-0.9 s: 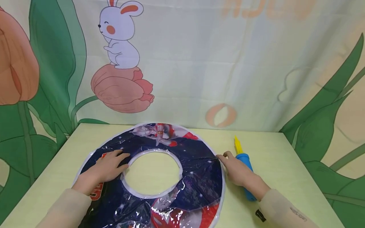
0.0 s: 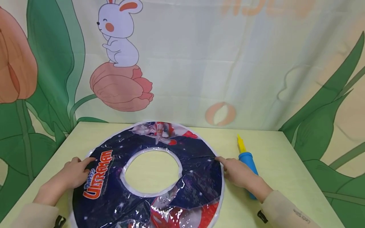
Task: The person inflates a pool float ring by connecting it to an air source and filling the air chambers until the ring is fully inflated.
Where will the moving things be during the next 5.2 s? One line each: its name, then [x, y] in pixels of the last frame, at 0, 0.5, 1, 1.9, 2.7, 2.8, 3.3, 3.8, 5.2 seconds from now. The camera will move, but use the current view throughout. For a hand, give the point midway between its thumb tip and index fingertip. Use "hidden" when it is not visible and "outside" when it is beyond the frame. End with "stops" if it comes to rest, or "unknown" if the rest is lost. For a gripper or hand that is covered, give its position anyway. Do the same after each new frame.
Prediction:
inflatable pool ring, navy print with white back: [163, 199] [162, 200] [162, 200] [162, 200] [161, 195] [161, 194] [151, 180] [153, 145] [152, 151]
left hand: [98, 159] [94, 159] [87, 164] [87, 172] [86, 164] [86, 162] [88, 155] [88, 151] [86, 167]
right hand: [211, 161] [211, 161] [209, 163] [208, 164] [208, 159] [207, 158] [208, 155] [212, 152] [214, 156]

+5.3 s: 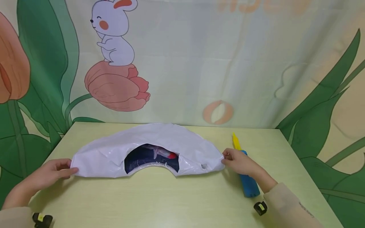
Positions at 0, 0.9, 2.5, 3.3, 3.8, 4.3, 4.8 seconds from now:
inflatable pool ring, navy print with white back: [151, 150] [150, 157] [149, 159] [152, 166] [152, 168] [154, 186] [158, 196]
left hand: [84, 164] [84, 158] [83, 179] [83, 158] unknown
right hand: [214, 155] [213, 148] [215, 167] [212, 147] [212, 145] [211, 153] [213, 155]

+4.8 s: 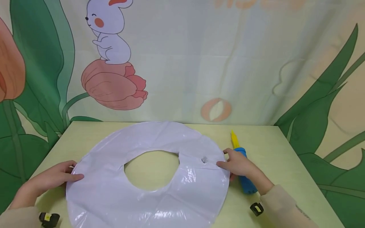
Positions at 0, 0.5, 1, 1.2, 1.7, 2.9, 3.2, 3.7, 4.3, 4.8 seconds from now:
inflatable pool ring, navy print with white back: [157, 194] [157, 196] [155, 197] [157, 198] [157, 198] [163, 195] stops
right hand: [211, 153] [208, 157] [207, 161] [206, 159] [198, 162] [196, 165] [196, 165] [197, 165] stops

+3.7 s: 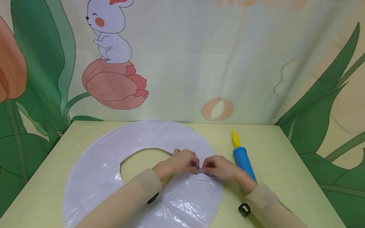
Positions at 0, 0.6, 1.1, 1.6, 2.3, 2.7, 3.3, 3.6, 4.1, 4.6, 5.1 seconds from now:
right hand: [197, 164] [198, 163] [199, 162] [200, 161] [201, 160] [201, 160] [201, 161] [206, 159] [220, 152] [229, 148] [226, 149]

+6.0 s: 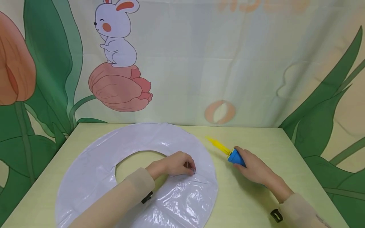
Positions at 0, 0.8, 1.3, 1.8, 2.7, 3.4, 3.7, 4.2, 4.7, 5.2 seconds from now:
blue hand pump with yellow nozzle: [239, 159] [237, 166] [235, 171] [235, 167] [234, 167] [233, 169] [232, 168] [230, 168] stops
right hand: [225, 151] [223, 159] [221, 164] [221, 162] [220, 161] [220, 162] [219, 163] [217, 163] stops

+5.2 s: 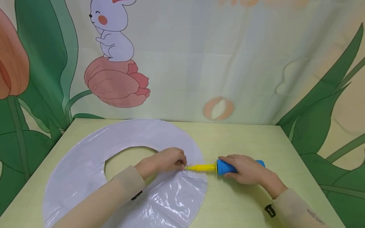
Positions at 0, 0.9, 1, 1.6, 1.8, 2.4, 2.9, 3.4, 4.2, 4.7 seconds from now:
inflatable pool ring, navy print with white back: [150, 189] [125, 188] [124, 188] [110, 186] [109, 186] [104, 185] [100, 186] [102, 185] [98, 186] [94, 185]
blue hand pump with yellow nozzle: [226, 167] [210, 166] [208, 165] [216, 162] [221, 160] [225, 157] [226, 156] [211, 154] [213, 151] [226, 148]
left hand: [181, 161] [190, 162] [188, 162] [184, 158] [182, 157] [178, 152] [175, 150] [179, 149] [174, 147] [172, 144]
right hand: [213, 161] [200, 160] [201, 161] [213, 159] [218, 155] [223, 152] [225, 154] [210, 151] [212, 149] [226, 146]

